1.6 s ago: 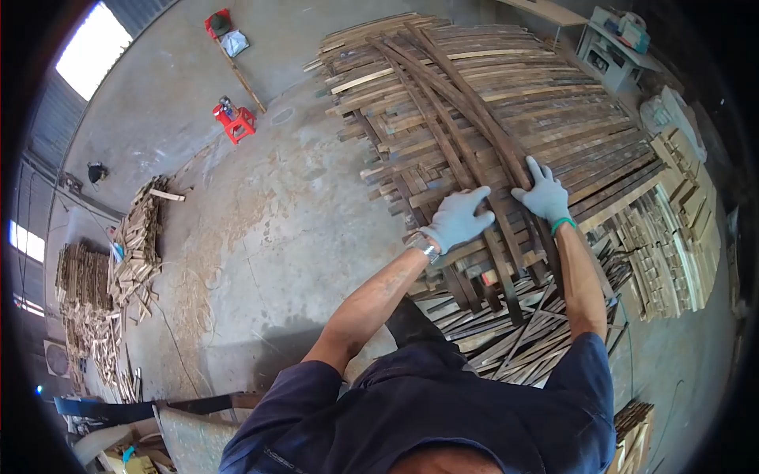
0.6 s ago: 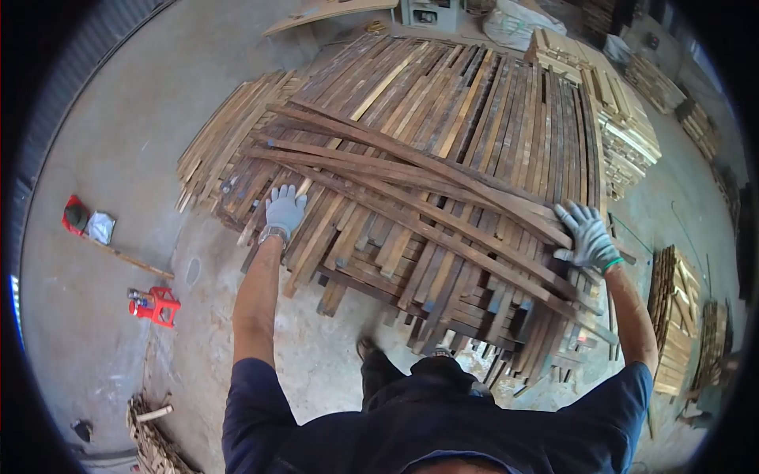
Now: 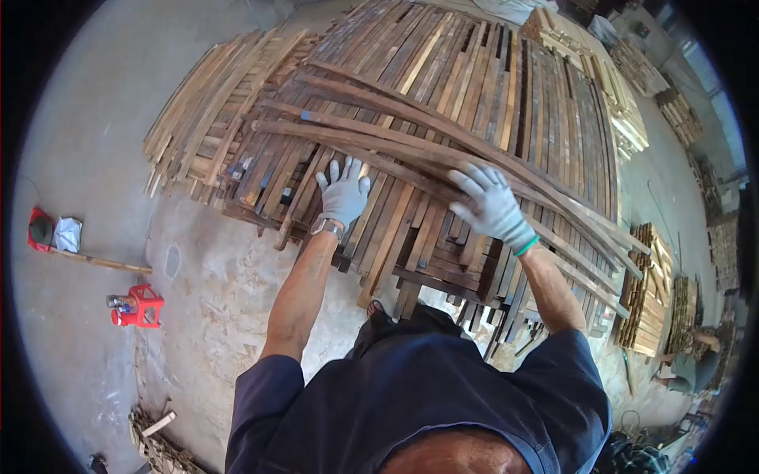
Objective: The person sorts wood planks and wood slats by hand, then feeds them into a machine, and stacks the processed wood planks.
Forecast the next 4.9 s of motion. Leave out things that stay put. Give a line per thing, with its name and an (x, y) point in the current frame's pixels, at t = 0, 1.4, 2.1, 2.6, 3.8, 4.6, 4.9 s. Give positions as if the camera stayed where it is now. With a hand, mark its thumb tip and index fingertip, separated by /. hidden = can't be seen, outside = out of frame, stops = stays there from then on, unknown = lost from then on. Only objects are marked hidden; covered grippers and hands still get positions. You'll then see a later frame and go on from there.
bunch of dark wood slats: (445, 154) (424, 153) (424, 153) (456, 166) (406, 149) (466, 175) (482, 179)
left hand: (365, 180)/(356, 159) (334, 261)/(329, 225) (327, 196)/(308, 174) (366, 192)/(350, 168) (374, 173)/(352, 150) (415, 180)/(454, 141) (419, 163)/(454, 137)
right hand: (456, 205)/(454, 171) (347, 266)/(342, 249) (384, 196)/(382, 167) (459, 174)/(467, 143) (359, 85)/(365, 69) (509, 231)/(500, 167) (514, 205)/(506, 153)

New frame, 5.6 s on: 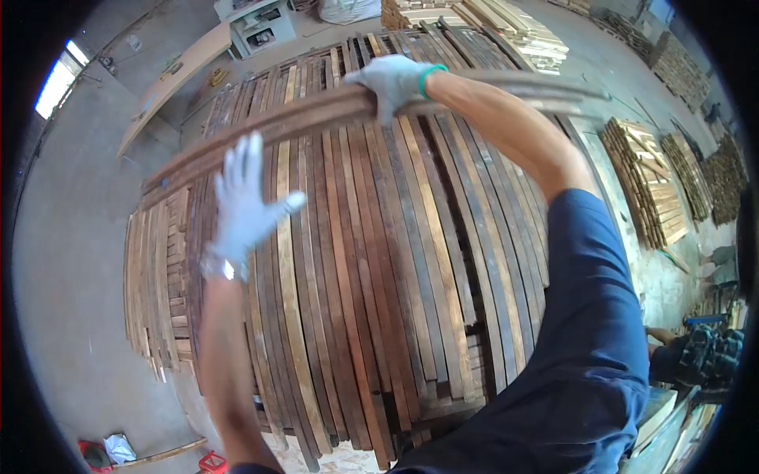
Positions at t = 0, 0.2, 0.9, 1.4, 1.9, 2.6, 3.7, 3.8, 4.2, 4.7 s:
bunch of dark wood slats: (362, 103) (357, 90) (349, 99) (344, 102) (343, 94) (391, 62) stops
left hand: (300, 199)/(260, 136) (345, 242)/(315, 212) unknown
right hand: (387, 118)/(352, 91) (361, 107)/(357, 72) (381, 131)/(377, 119) (378, 120)/(383, 97) (361, 94)/(363, 72) (369, 134)/(362, 122) (632, 317)/(633, 299) (688, 345)/(699, 329) (558, 455)/(558, 452) (591, 408)/(586, 409)

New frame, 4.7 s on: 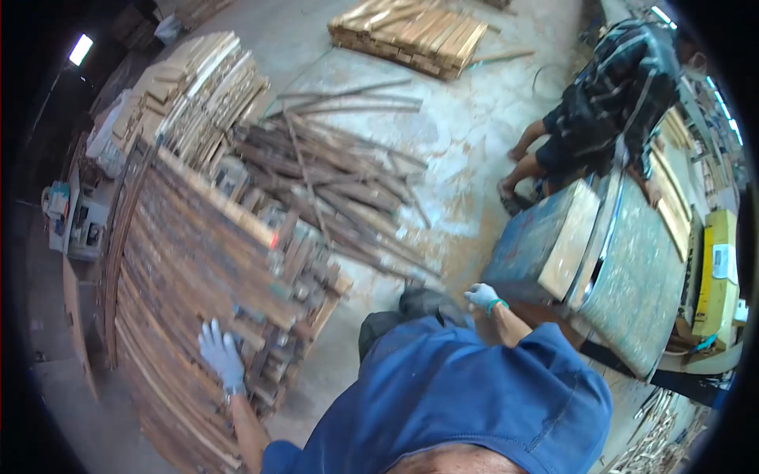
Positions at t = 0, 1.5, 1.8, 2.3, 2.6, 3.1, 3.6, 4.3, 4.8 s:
bundle of brown wood slats: hidden hidden hidden hidden hidden (342, 89) (340, 98) (351, 93) (323, 126)
left hand: (226, 336)/(213, 322) (427, 174)/(432, 175) (420, 124)/(424, 129) (382, 109)/(386, 115) (392, 116)/(396, 123) (365, 150)/(360, 162) (349, 184)/(345, 202) (363, 169)/(354, 183) (355, 169)/(356, 173)
right hand: (463, 295)/(467, 295) (497, 104)/(501, 108) (436, 25)/(440, 29) (410, 57)/(412, 59) (417, 71)/(420, 73) (381, 76)/(380, 74) (372, 97)/(370, 85) (365, 93)/(363, 95) (309, 115)/(306, 118)

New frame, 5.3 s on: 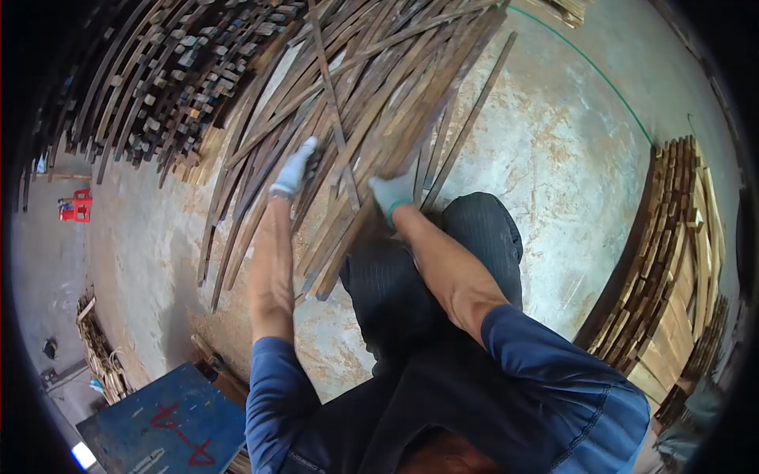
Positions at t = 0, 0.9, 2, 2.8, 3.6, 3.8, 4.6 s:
left hand: (312, 142)/(320, 149) (375, 164)/(343, 145) unknown
right hand: (374, 179)/(402, 170) (400, 152)/(378, 150) unknown

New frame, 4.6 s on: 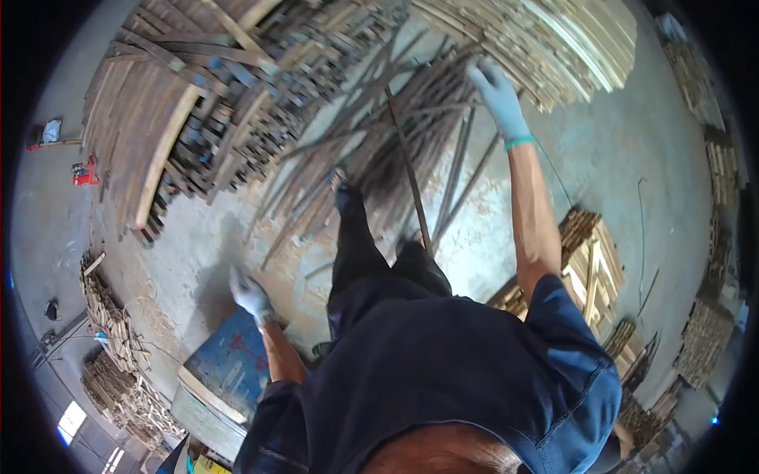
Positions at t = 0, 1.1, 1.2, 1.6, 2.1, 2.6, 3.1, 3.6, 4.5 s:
left hand: (242, 274)/(234, 266) (402, 354)/(403, 357) (402, 377)/(404, 377) (421, 372)/(420, 368) (486, 311)/(479, 306) (481, 310)/(475, 307) (486, 235)/(481, 233) (456, 202)/(459, 203) (432, 188)/(436, 187)
right hand: (470, 68)/(474, 62) (509, 342)/(510, 336) (516, 346)/(517, 340) (528, 291)/(528, 288) (555, 172)/(551, 165) (557, 204)/(553, 194) (464, 139)/(463, 134) (410, 142)/(399, 140) (375, 129)/(369, 115)

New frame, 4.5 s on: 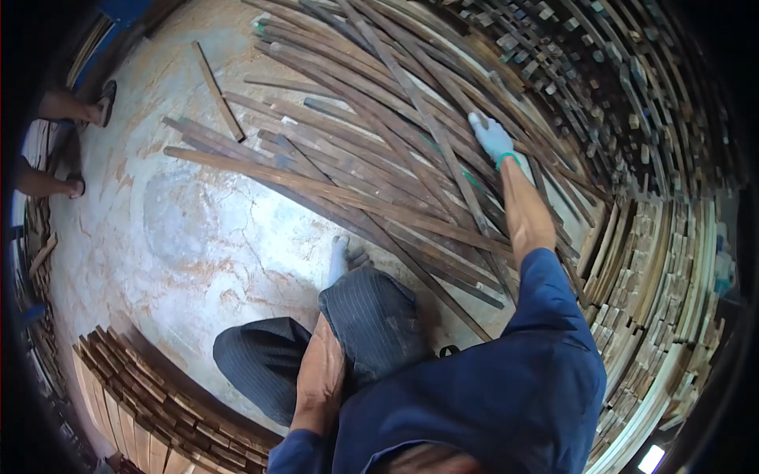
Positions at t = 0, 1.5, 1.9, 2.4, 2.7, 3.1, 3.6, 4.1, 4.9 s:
large bundle of dark wood slats: (350, 207) (364, 246) (342, 242) (173, 304) hidden hidden hidden hidden hidden
left hand: (345, 238)/(347, 248) (379, 254)/(403, 248) (369, 258)/(395, 250) (294, 249)/(329, 224) unknown
right hand: (469, 116)/(486, 117) (424, 256)/(421, 246) (421, 276)/(409, 246) (403, 347)/(390, 263) unknown

